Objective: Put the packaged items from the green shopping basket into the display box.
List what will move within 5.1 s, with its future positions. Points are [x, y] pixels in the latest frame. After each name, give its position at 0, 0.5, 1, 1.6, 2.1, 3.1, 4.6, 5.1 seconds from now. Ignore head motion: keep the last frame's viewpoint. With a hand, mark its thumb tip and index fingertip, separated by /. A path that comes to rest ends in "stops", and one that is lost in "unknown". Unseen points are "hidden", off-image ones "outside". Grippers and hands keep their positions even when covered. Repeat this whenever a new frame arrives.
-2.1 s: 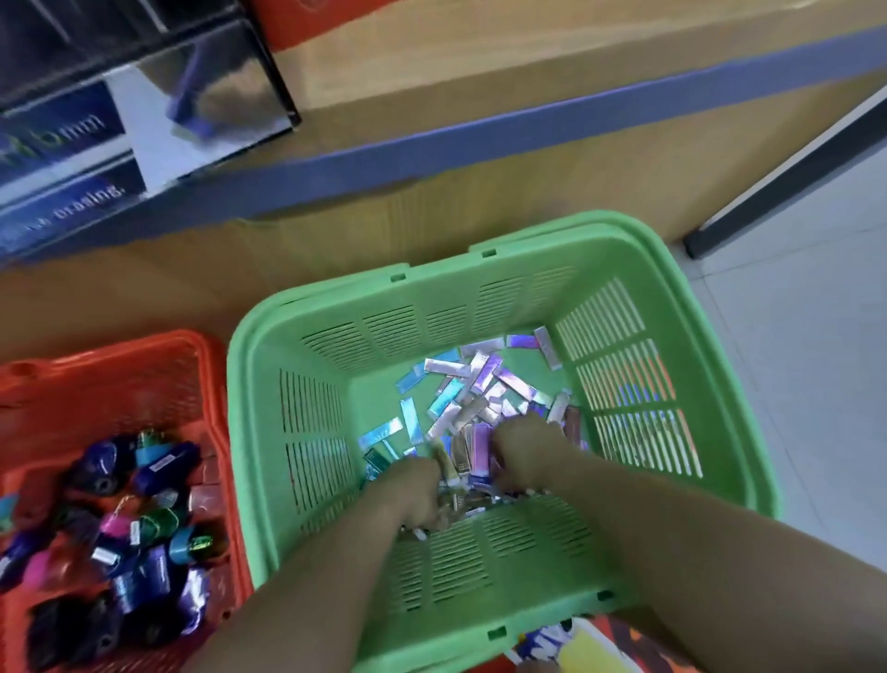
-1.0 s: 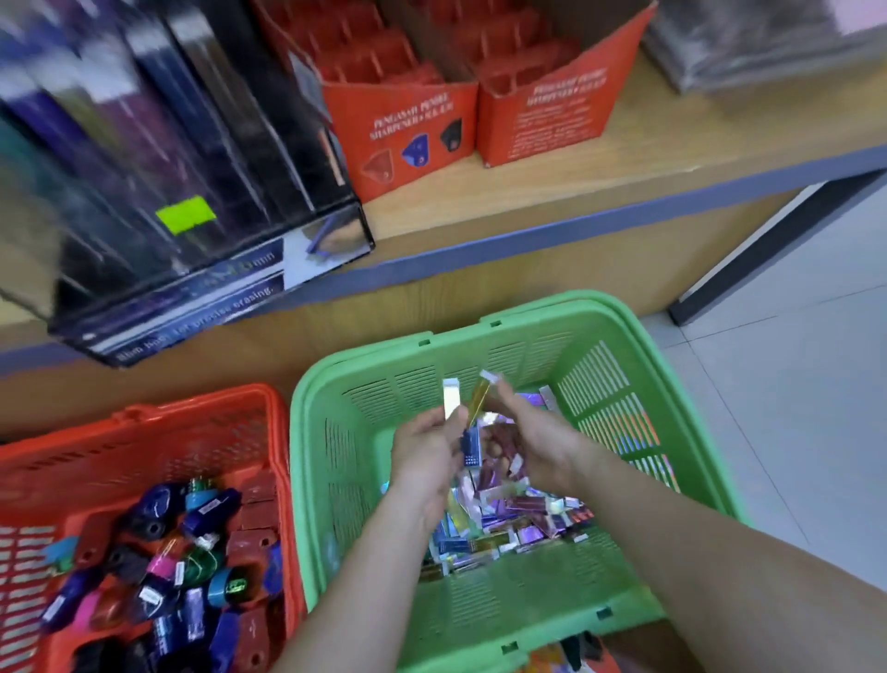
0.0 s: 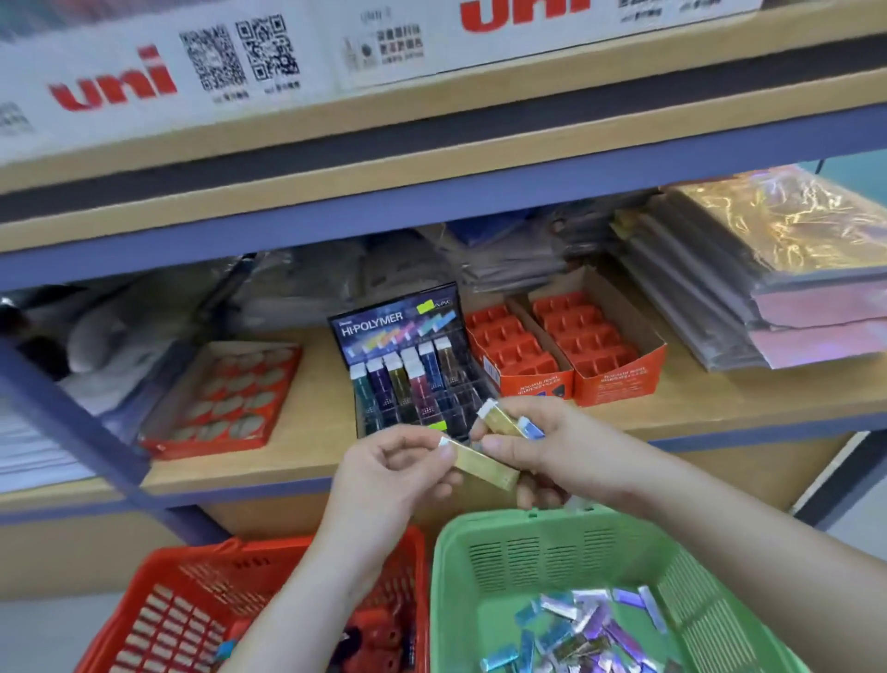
gold packaged eraser: [480, 463] [388, 355] [395, 361] [397, 339] [397, 339] hidden hidden hidden
gold packaged eraser: [500, 420] [482, 408] [494, 406] [477, 402] [381, 350] [397, 371] hidden hidden
pink packaged eraser: hidden hidden hidden hidden [500, 407] [486, 382] [420, 371] [426, 376]
blue packaged eraser: [531, 429] [503, 416] [529, 442] [519, 414] [529, 433] [523, 405] [511, 392] [489, 404]
pink packaged eraser: hidden hidden [530, 469] [535, 463] [530, 461] [544, 457] [541, 446] [548, 461]
left hand: [450, 451]/[448, 446] [375, 348]/[374, 349] [383, 347]/[383, 340] [446, 367]/[454, 367] [371, 340]/[371, 331] [405, 382]/[399, 367] [419, 374]/[417, 357] [426, 368]/[427, 363]
right hand: [476, 437]/[475, 446] [466, 419]/[452, 390] [482, 412]/[466, 405] [471, 410]/[465, 407] [496, 432]/[475, 384] [484, 403]/[480, 404] [496, 382]/[487, 390] [486, 413]/[465, 409]

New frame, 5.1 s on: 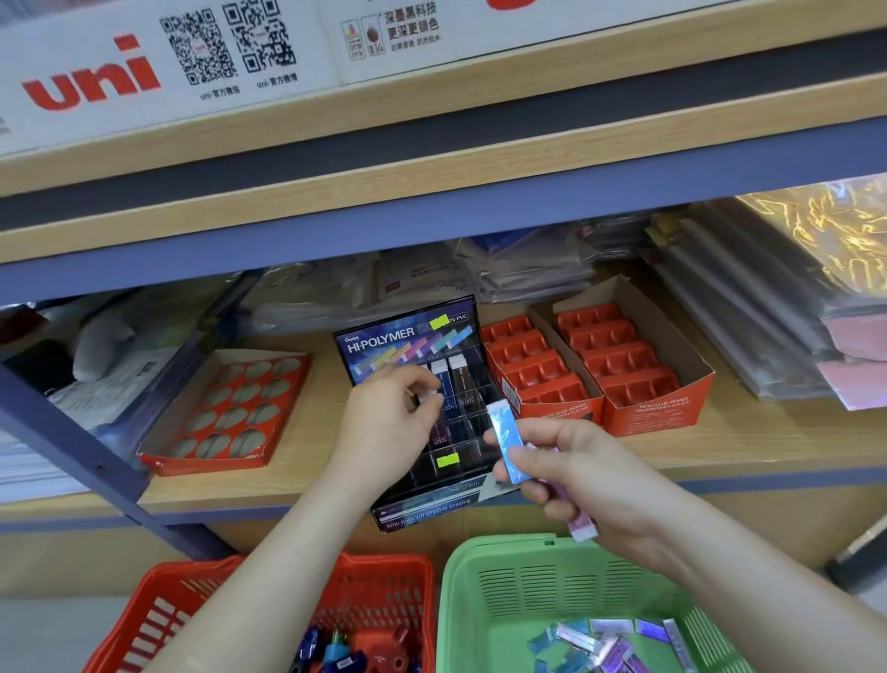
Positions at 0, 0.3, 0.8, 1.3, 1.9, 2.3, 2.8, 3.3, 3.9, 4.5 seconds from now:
blue packaged eraser: [509, 441] [492, 462] [369, 388] [378, 393] [438, 373] [445, 384] stops
pink packaged eraser: hidden hidden [527, 435] [517, 429] [518, 415] [516, 405] [511, 408] [422, 399] [436, 418] hidden
pink packaged eraser: [577, 516] [585, 534] [591, 512] [587, 525] [593, 520] [594, 517] [593, 516] [548, 461] [525, 452] [435, 418]
left hand: [438, 395]/[440, 389] [482, 441]/[480, 434] [350, 374]/[354, 374] [365, 379]/[367, 372] [433, 352]/[435, 353] [440, 363]/[442, 361] [467, 344]/[470, 357] [411, 379]/[411, 377] [434, 399]/[432, 395] [410, 412]/[413, 399]
right hand: [504, 454]/[481, 448] [495, 474]/[474, 456] [517, 435]/[503, 439] [510, 439]/[504, 440] [523, 433]/[517, 438] [519, 425]/[530, 434] [517, 433]/[521, 434] [547, 467]/[521, 404] [523, 438]/[518, 413] [515, 454]/[496, 419]

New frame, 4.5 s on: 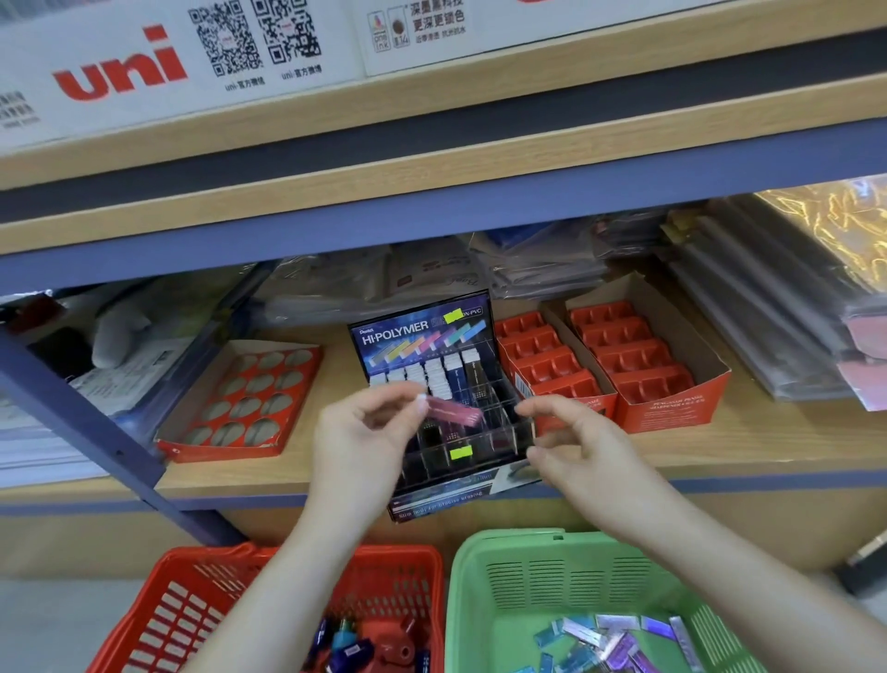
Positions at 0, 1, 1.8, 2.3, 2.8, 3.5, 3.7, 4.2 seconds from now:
pink packaged eraser: hidden hidden hidden hidden hidden [573, 591] [566, 566] [471, 485]
teal packaged eraser: hidden hidden hidden hidden hidden [572, 647] [576, 635] [537, 518]
left hand: [425, 404]/[429, 391] [444, 415]/[448, 406] outside outside outside [587, 610]/[588, 589] [580, 566]/[584, 556] [479, 469]/[462, 423]
right hand: [529, 447]/[510, 413] [531, 477]/[501, 412] outside outside/[595, 672] outside [575, 654]/[584, 640] [554, 616]/[563, 612] [509, 513]/[502, 509]

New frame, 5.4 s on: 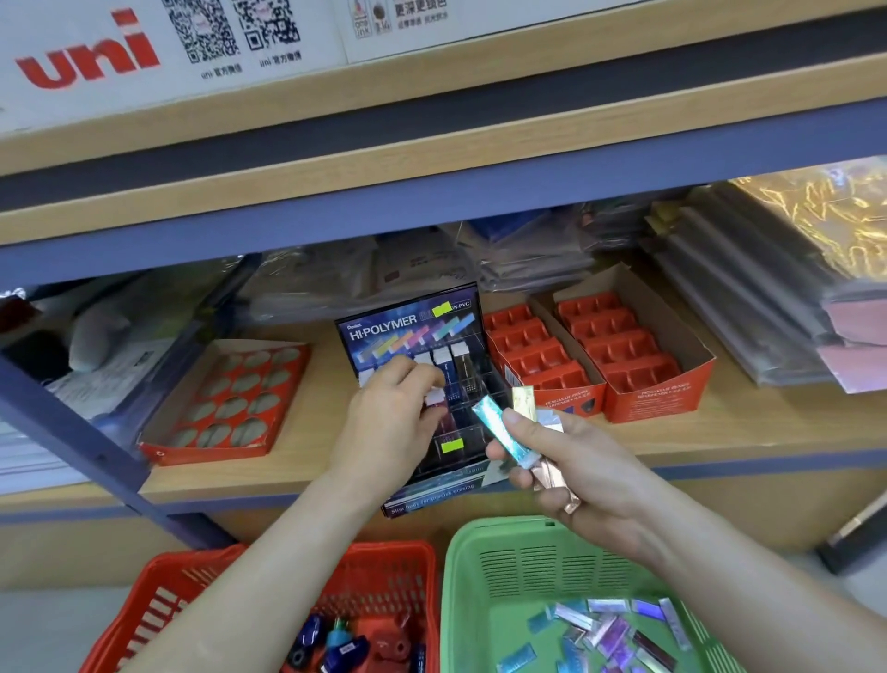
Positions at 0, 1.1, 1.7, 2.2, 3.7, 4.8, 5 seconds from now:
teal packaged eraser: [504, 432] [495, 475] [363, 381] [373, 401] hidden hidden hidden
gold packaged eraser: [524, 404] [495, 425] [500, 421] [487, 420] [390, 401] [412, 398] [413, 396]
copper packaged eraser: hidden hidden hidden hidden [522, 426] [506, 419] [495, 421]
copper packaged eraser: hidden hidden hidden hidden [560, 474] [559, 483] [570, 496]
copper packaged eraser: [550, 444] [526, 447] [529, 438] [528, 439] [539, 411] [536, 416] [534, 417]
left hand: [439, 411]/[437, 390] [500, 458]/[494, 447] [357, 373]/[358, 364] [368, 386]/[364, 370] [382, 404]/[399, 388] [410, 394]/[403, 376] [400, 380]/[402, 362]
right hand: [497, 419]/[492, 425] [457, 484]/[481, 475] [488, 434]/[473, 430] [481, 432]/[484, 436] [504, 428]/[486, 419] [493, 444]/[480, 425] [490, 445]/[484, 424]

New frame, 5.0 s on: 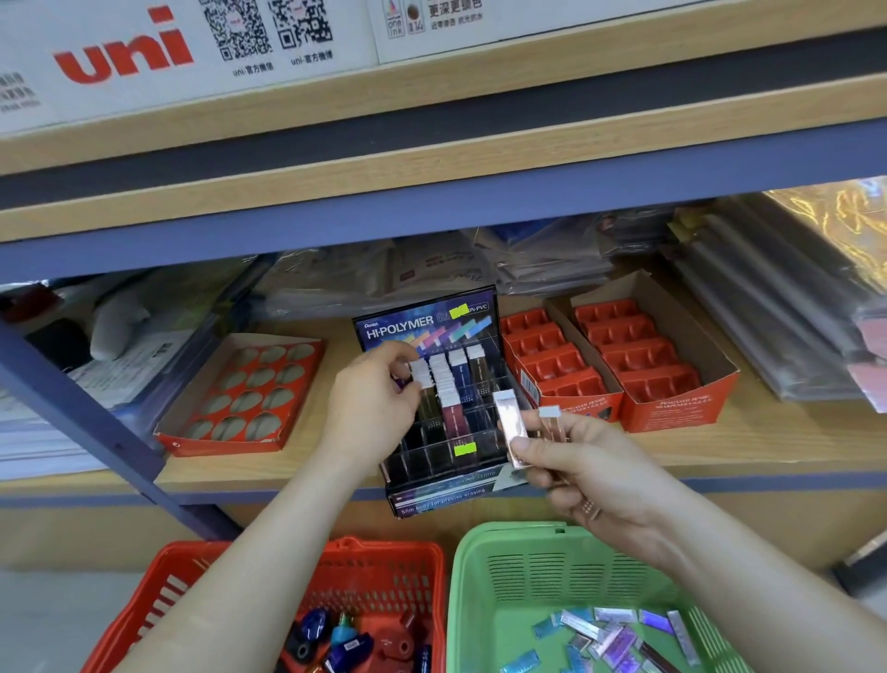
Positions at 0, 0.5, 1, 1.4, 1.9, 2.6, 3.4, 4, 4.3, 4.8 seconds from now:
copper packaged eraser: [511, 427] [470, 395] [481, 362] hidden hidden hidden hidden hidden hidden hidden
copper packaged eraser: [586, 506] [565, 463] [575, 411] [563, 397] [535, 383] [484, 374] hidden hidden hidden hidden
copper packaged eraser: [552, 425] [568, 413] [603, 402] [599, 399] [576, 400] [573, 414] [488, 347] [482, 368] [487, 383] [484, 378]
left hand: [416, 381]/[419, 364] [446, 383]/[446, 369] [473, 341]/[473, 336] [489, 346]/[482, 346] [515, 374]/[518, 364] [473, 358]/[476, 351] [474, 332]/[474, 330] [470, 351]/[472, 346] [481, 362]/[479, 353] [567, 562]/[577, 563]
right hand: [506, 451]/[500, 429] [542, 466]/[513, 415] [562, 400]/[554, 402] [555, 423]/[551, 411] [544, 413]/[531, 400] [566, 402]/[550, 394] [554, 439]/[537, 384] [534, 465]/[516, 383] [532, 470]/[505, 393] [678, 599]/[651, 585]

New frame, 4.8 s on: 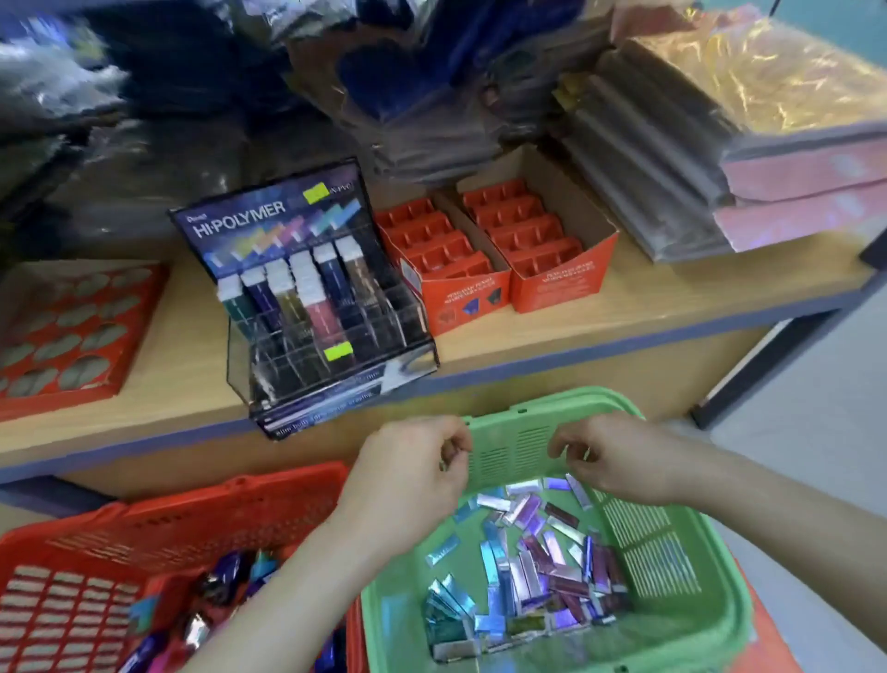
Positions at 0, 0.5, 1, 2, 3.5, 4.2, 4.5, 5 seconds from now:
purple packaged eraser: hidden hidden hidden hidden [414, 345] [245, 237] [247, 285] [263, 298]
bunch of blue and gold erasers: hidden hidden hidden [505, 528] [497, 458] [479, 378] [464, 368] [475, 374]
left hand: [463, 450]/[473, 449] [522, 604]/[495, 546] [525, 604]/[504, 586] [484, 510]/[491, 506] [407, 373]/[418, 391] [217, 243]/[214, 238] [218, 259]/[222, 254] [251, 266]/[249, 273]
right hand: [569, 462]/[548, 456] [552, 568]/[561, 506] [550, 586]/[556, 556] [489, 504]/[494, 513] [423, 445]/[399, 449] [427, 368]/[433, 364] [417, 359]/[422, 358] [423, 368]/[430, 368]

